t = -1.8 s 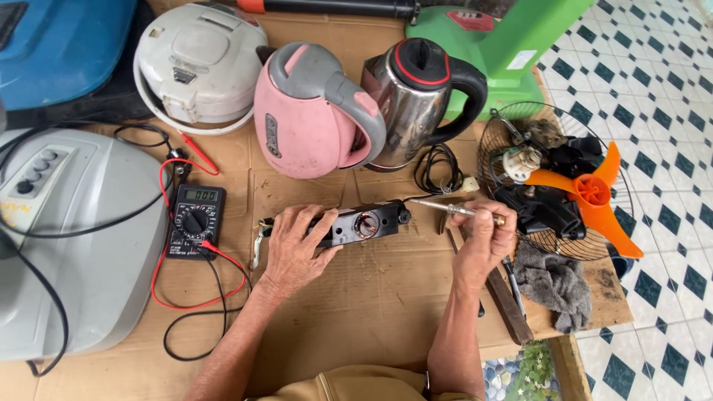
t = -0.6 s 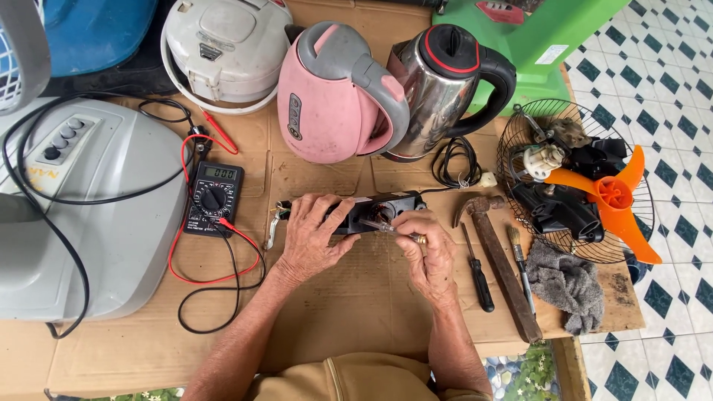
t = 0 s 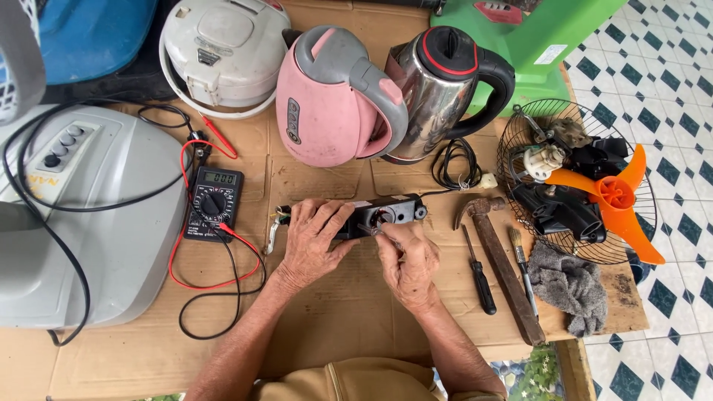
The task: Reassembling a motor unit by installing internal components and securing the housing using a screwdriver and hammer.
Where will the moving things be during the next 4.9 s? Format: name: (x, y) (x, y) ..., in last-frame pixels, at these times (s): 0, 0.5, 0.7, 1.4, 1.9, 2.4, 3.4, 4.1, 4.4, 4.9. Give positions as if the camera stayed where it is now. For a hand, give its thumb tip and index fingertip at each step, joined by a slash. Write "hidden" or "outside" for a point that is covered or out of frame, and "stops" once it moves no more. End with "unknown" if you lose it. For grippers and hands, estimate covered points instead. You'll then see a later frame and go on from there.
clear-handled tester screwdriver: (384, 237) (371, 239) (382, 243) (465, 239) (455, 225) (442, 231) (436, 224) (440, 228) (440, 231) (429, 239)
left hand: (359, 234)/(356, 203) (358, 232)/(355, 204) (358, 231)/(355, 204) (354, 231)/(349, 196) (381, 227)/(368, 183) (375, 232)/(375, 199) (375, 231)/(376, 199) (372, 230)/(366, 196) (366, 232)/(369, 197) (364, 237)/(366, 199)
right hand: (378, 234)/(382, 227) (356, 251)/(355, 245) (373, 246)/(377, 238) (484, 245)/(486, 244) (477, 232)/(476, 227) (449, 231)/(450, 229) (435, 222)/(448, 219) (439, 233)/(448, 227) (436, 233)/(442, 228) (421, 241)/(423, 232)

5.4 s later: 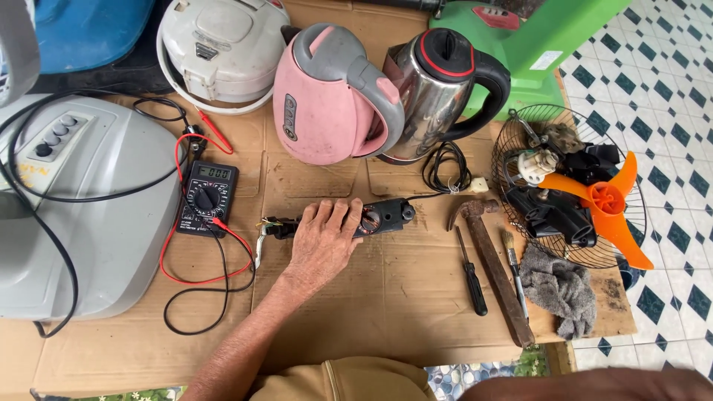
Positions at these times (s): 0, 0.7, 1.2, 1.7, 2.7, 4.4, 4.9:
clear-handled tester screwdriver: (421, 234) (423, 231) (410, 231) (444, 241) (425, 246) (423, 243) (492, 254)
left hand: (356, 236)/(356, 196) (360, 233)/(351, 186) (464, 360)/(490, 299) (436, 271)/(430, 244) (332, 238)/(336, 204) (344, 237)/(341, 203) (349, 244)/(341, 204)

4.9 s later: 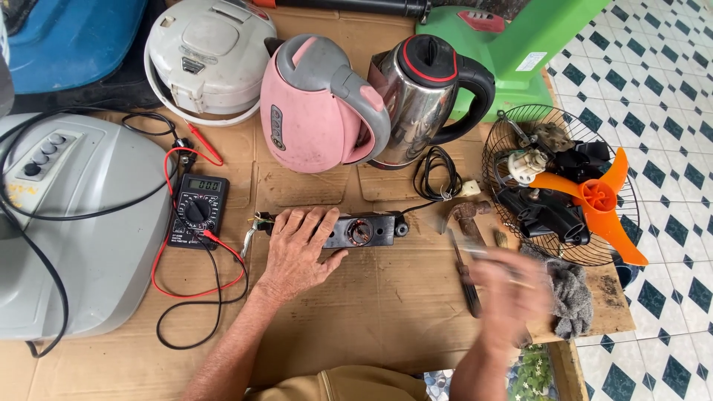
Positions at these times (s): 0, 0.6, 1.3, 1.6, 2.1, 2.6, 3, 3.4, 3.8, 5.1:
clear-handled tester screwdriver: (488, 255) (408, 260) (371, 255) (365, 253) (365, 253) (344, 241) (341, 234) (354, 233) (363, 248) (356, 240)
right hand: (514, 275)/(518, 266) (423, 279)/(425, 263) (376, 265)/(378, 250) (370, 260)/(372, 245) (374, 270)/(370, 252) (348, 243)/(332, 241) (339, 234)/(341, 230) (351, 233)/(355, 229) (366, 249)/(371, 248) (353, 243)/(352, 233)

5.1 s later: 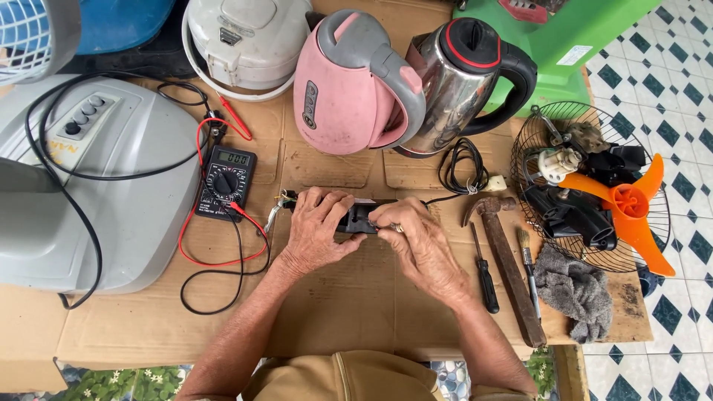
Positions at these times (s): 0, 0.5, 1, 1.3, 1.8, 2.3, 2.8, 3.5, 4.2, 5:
clear-handled tester screwdriver: (381, 226) (385, 225) (388, 224) (394, 219) (392, 230) (368, 228) (366, 228) (363, 229) (389, 238) (376, 231)
right hand: (378, 230)/(378, 219) (383, 222)/(388, 216) (386, 225)/(390, 212) (397, 219)/(402, 211) (394, 226)/(401, 223) (366, 231)/(368, 225) (353, 242)/(349, 243) (365, 236)/(365, 229) (384, 240)/(393, 238) (377, 234)/(383, 231)

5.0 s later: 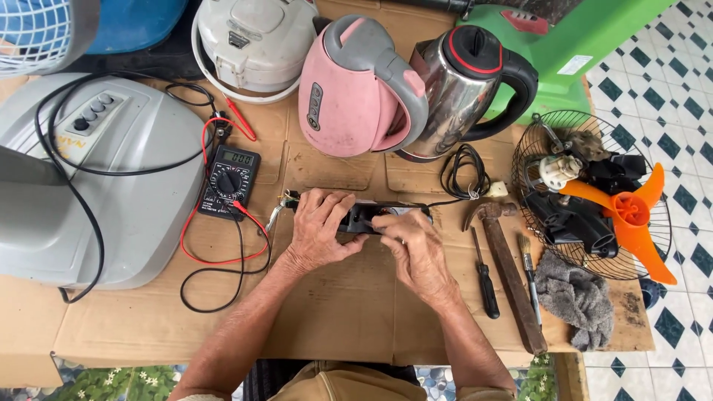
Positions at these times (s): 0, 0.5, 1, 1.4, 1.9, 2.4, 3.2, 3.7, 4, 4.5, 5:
clear-handled tester screwdriver: (380, 228) (387, 225) (380, 216) (384, 214) (369, 217) (414, 224) (449, 235) (444, 234) (443, 233) (440, 235) (434, 225)
right hand: (381, 232)/(387, 228) (383, 228)/(395, 226) (372, 219)/(386, 213) (372, 213)/(386, 203) (361, 222)/(362, 214) (420, 224)/(428, 221) (449, 234)/(459, 236) (445, 233)/(453, 235) (442, 232)/(450, 235) (437, 233)/(444, 235) (422, 217)/(438, 219)

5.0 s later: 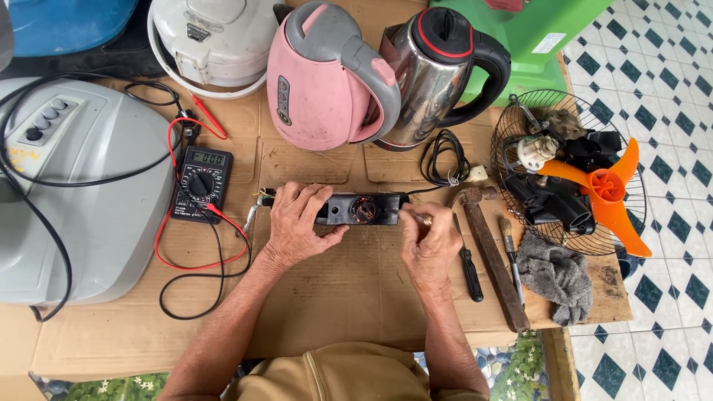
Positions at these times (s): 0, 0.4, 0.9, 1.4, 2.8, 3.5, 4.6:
clear-handled tester screwdriver: (413, 216) (409, 209) (408, 220) (400, 214) (416, 218) (439, 238) (423, 246)
left hand: (342, 221)/(333, 189) (343, 221)/(335, 189) (345, 220)/(334, 188) (343, 220)/(334, 189) (344, 217)/(333, 185) (341, 210)/(328, 175) (345, 216)/(334, 176)
right hand: (401, 209)/(417, 210) (395, 211)/(406, 205) (398, 216)/(408, 210) (390, 216)/(393, 205) (413, 214)/(421, 211) (444, 246)/(453, 248) (421, 202)/(408, 184)

